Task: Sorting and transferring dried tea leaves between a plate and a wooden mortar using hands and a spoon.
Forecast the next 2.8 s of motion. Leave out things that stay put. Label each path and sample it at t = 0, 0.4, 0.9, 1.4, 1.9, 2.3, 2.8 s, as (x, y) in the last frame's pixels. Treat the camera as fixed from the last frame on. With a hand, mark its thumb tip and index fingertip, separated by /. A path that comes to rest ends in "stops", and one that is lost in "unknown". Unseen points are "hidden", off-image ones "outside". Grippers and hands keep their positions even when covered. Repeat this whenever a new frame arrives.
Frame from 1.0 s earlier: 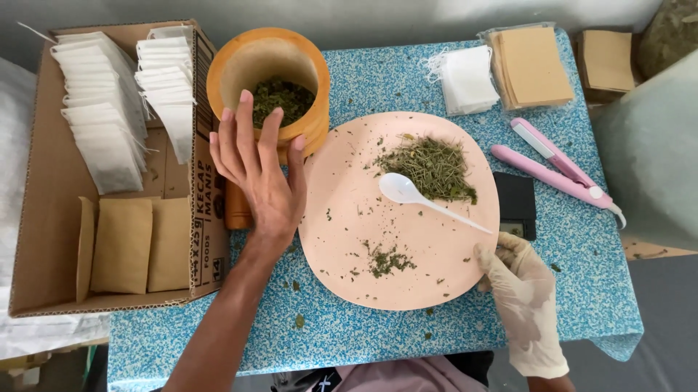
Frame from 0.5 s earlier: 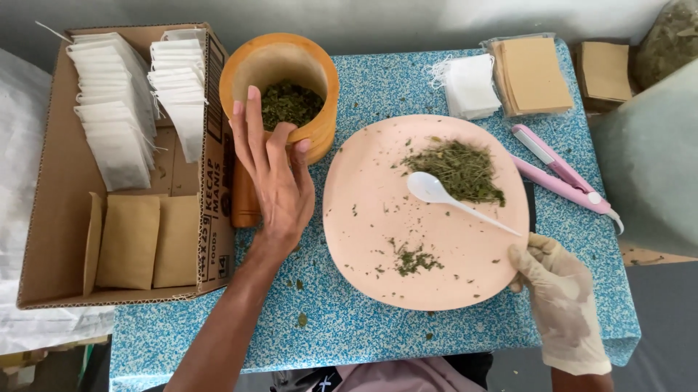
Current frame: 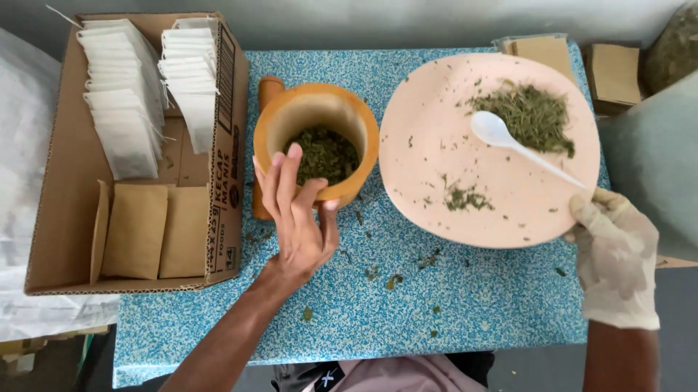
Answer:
wooden mortar: (316, 146) (325, 180) (332, 201) stops
pink plate with tea leaves and spoon: (489, 149) (442, 102) (397, 102) (379, 96) (367, 97) (364, 93) (361, 81)
left hand: (329, 197)/(325, 184) (344, 240)/(334, 222) (338, 281)/(323, 234) (234, 187)/(265, 136) (240, 152)/(272, 124) (252, 142)/(283, 126) (256, 136)/(290, 128)
right hand: (575, 200)/(576, 192) (523, 138)/(526, 136) (477, 123)/(477, 124) (460, 119)/(458, 116) (441, 153)/(457, 132) (421, 170)/(420, 160) (411, 169)/(405, 158)

